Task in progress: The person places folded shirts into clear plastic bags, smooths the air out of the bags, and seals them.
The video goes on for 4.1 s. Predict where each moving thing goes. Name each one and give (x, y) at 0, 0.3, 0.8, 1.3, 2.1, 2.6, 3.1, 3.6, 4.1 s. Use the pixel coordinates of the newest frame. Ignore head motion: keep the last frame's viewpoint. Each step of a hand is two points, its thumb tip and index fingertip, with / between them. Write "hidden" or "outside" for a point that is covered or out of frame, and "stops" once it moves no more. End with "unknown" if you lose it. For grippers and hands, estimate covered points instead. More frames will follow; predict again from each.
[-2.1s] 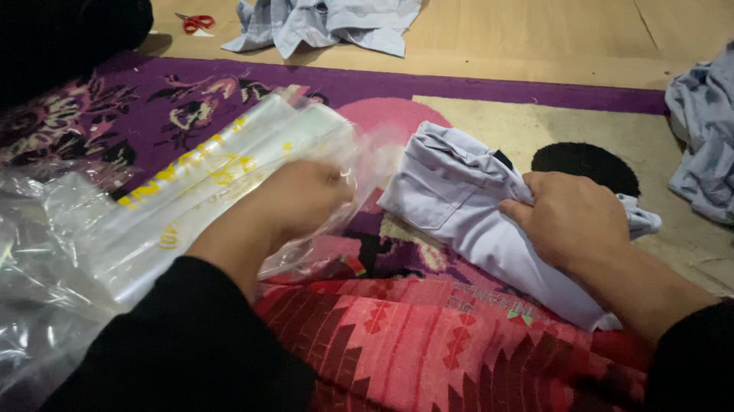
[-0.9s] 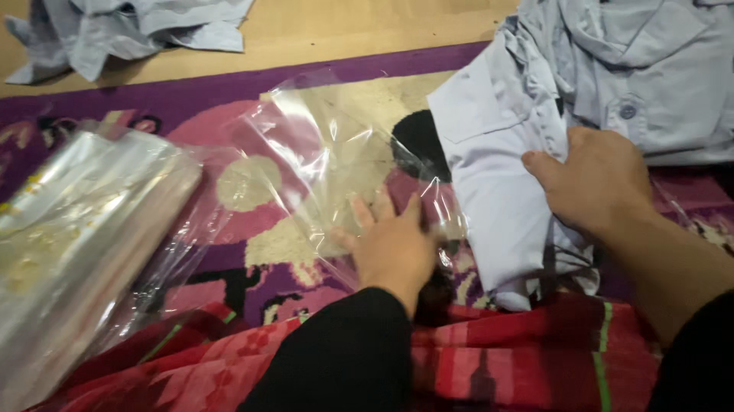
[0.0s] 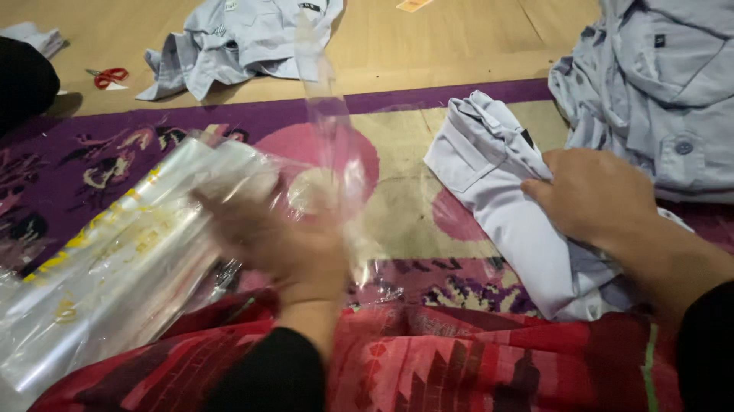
folded light blue shirt: (514, 206) (530, 200) (565, 186) (556, 190) (556, 193) (564, 171) (534, 171) (542, 199) (555, 220)
clear plastic bag: (338, 183) (370, 190) (414, 160) (400, 162) (402, 157) (398, 142) (379, 140) (395, 142) (429, 151)
left hand: (289, 211)/(243, 174) (478, 244)/(432, 203) (429, 207)/(426, 209) (413, 211)/(409, 206) (402, 199)/(403, 211) (403, 157)/(389, 172) (412, 180)/(395, 179) (401, 168)/(403, 162) (448, 145)/(458, 131)
right hand: (525, 182)/(551, 179) (536, 180)/(561, 182) (588, 164)/(626, 179) (574, 175)/(612, 185) (577, 176)/(616, 189) (590, 164)/(637, 182) (577, 178)/(615, 188) (568, 193)/(590, 194) (567, 198)/(597, 200)

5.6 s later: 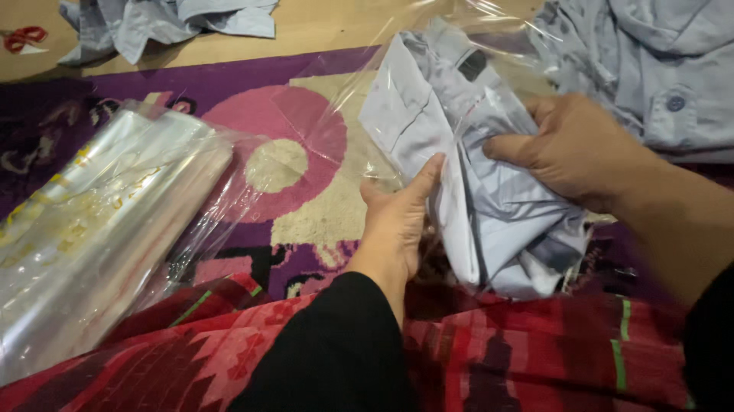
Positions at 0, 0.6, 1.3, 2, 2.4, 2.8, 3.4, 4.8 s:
folded light blue shirt: (473, 160) (471, 155) (473, 153) (472, 156) (482, 161) (486, 137) (497, 145) (442, 154)
clear plastic bag: (447, 149) (476, 161) (486, 158) (485, 150) (490, 154) (475, 154) (483, 157) (429, 160)
left hand: (443, 157)/(378, 173) (378, 179)/(389, 199) (396, 207)/(404, 211) (397, 224)/(398, 228) (397, 228)/(401, 231) (397, 227)/(400, 232) (370, 217)/(386, 235) (404, 226)/(392, 250)
right hand: (483, 151)/(479, 141) (468, 151)/(498, 125) (460, 178)/(470, 132) (452, 187)/(436, 181) (471, 233)/(448, 191) (477, 199)/(463, 156) (427, 229)/(424, 202) (361, 172)/(356, 134)

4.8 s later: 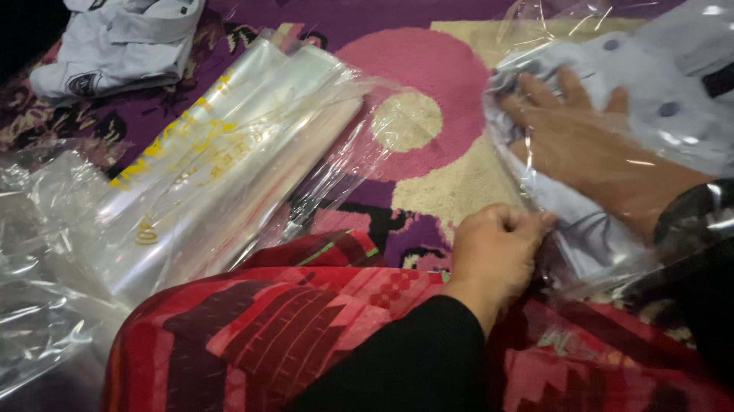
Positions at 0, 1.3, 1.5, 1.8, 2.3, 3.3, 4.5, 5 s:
folded light blue shirt: (625, 137) (687, 134) (680, 140) (685, 137) (674, 148) (603, 148) (635, 113) (569, 108)
clear plastic bag: (619, 143) (678, 149) (669, 151) (677, 148) (671, 160) (599, 144) (631, 155) (577, 149)
left hand: (552, 216)/(532, 241) (504, 226)/(521, 232) (517, 237)/(527, 239) (530, 239)/(527, 241) (522, 251)/(527, 250) (516, 168)/(510, 186) (480, 179)/(465, 203) (492, 192)/(488, 213)
right hand: (508, 142)/(508, 94) (655, 221)/(629, 195) (580, 258)/(563, 203) (561, 305)/(541, 236) (581, 270)/(568, 230) (491, 136)/(488, 95) (635, 228)/(689, 163) (687, 226)/(680, 183)

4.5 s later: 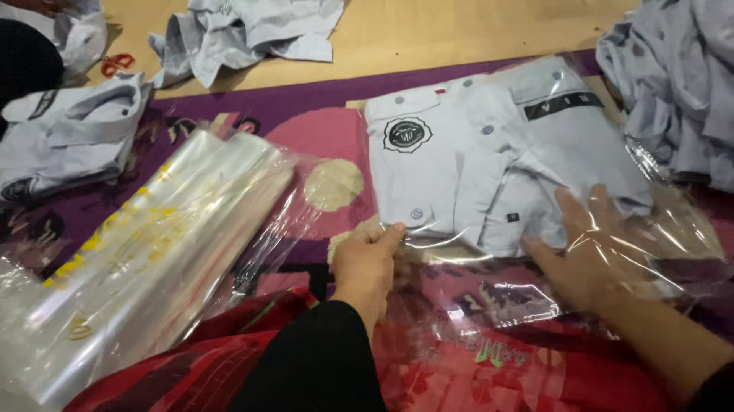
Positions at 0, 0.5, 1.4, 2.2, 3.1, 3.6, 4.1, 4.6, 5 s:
folded light blue shirt: (499, 158) (455, 159) (459, 164) (482, 33) (486, 152) (472, 135) (476, 140) stops
clear plastic bag: (510, 189) (473, 188) (483, 189) (492, 77) (488, 186) (484, 171) (486, 171) (485, 173) (482, 177)
left hand: (401, 224)/(392, 247) (411, 234)/(414, 252) (471, 226)/(453, 205) (442, 130)/(431, 158) (357, 260)/(346, 262) (372, 235)/(371, 234) (380, 275)/(381, 276) (387, 269)/(385, 269) (386, 272)/(386, 272)
right hand: (530, 245)/(558, 188) (572, 238)/(560, 204) (573, 213)/(566, 208) (522, 146)/(517, 95) (557, 228)/(589, 197) (612, 186)/(636, 161) (535, 235)/(536, 216) (393, 298)/(381, 291) (392, 305)/(392, 304)

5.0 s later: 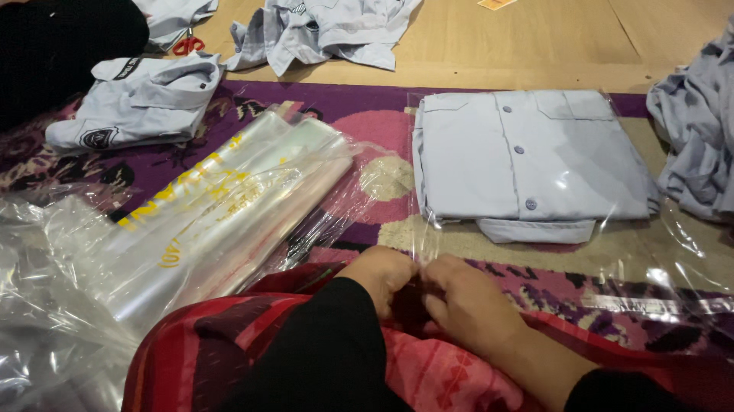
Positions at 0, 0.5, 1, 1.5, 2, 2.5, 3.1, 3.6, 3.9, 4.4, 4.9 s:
clear plastic bag: (539, 192) (545, 191) (544, 188) (546, 192) (548, 189) (550, 191) (547, 199) (556, 204) (553, 206) (557, 205) (548, 208)
thin clear adhesive backing strip: (631, 303) (631, 303) (631, 303) (631, 303) (611, 300) (610, 298) (646, 312) (701, 311) outside outside outside
left hand: (431, 268)/(429, 269) (417, 292)/(421, 289) (425, 298)/(423, 291) (424, 301)/(413, 290) (438, 268)/(432, 282) (422, 271)/(417, 283) (553, 284)/(554, 277) (603, 331)/(595, 307) (664, 332)/(640, 304) (711, 339)/(669, 310) (410, 241)/(460, 215)
right hand: (435, 298)/(435, 297) (433, 294)/(423, 287) (434, 294)/(425, 275) (440, 298)/(434, 290) (443, 295)/(441, 291) (479, 298)/(480, 308) (602, 317)/(615, 316) (657, 293)/(659, 309) (706, 308)/(705, 322) outside outside

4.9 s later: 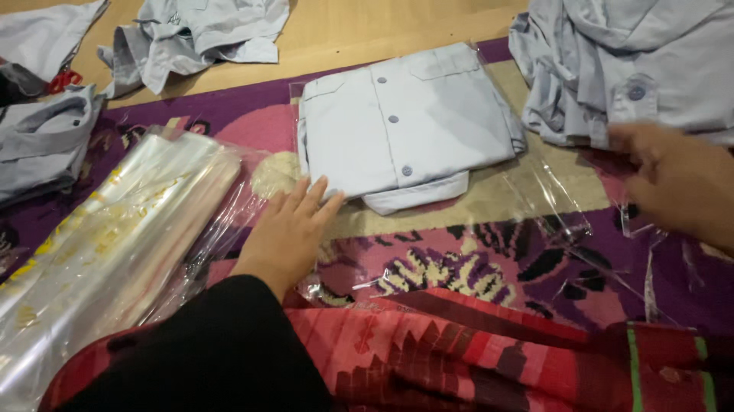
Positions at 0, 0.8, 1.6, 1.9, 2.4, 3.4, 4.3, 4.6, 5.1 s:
folded light blue shirt: (407, 126) (407, 126) (407, 126) (407, 126) (407, 126) (408, 131) (397, 132) (398, 103) (314, 144)
clear plastic bag: (422, 166) (421, 170) (414, 147) (412, 139) (412, 138) (412, 139) (397, 137) (397, 107) (314, 147)
thin clear adhesive backing strip: (602, 278) (609, 264) (609, 264) (609, 264) (609, 264) hidden hidden hidden hidden
left hand: (302, 230)/(346, 193) (314, 245)/(348, 205) (321, 241)/(322, 242) (308, 201)/(315, 221) (305, 188)/(311, 214) (303, 194)/(304, 215) (459, 204)/(467, 147) (387, 112)/(414, 102) (269, 206)/(298, 216)
right hand: (628, 189)/(610, 139) (619, 186)/(594, 165) (573, 203)/(545, 193) (555, 151)/(548, 173) (559, 147)/(551, 170) (547, 147)/(564, 161) (510, 162)/(523, 170) (495, 164)/(465, 185) (440, 197)/(450, 186)

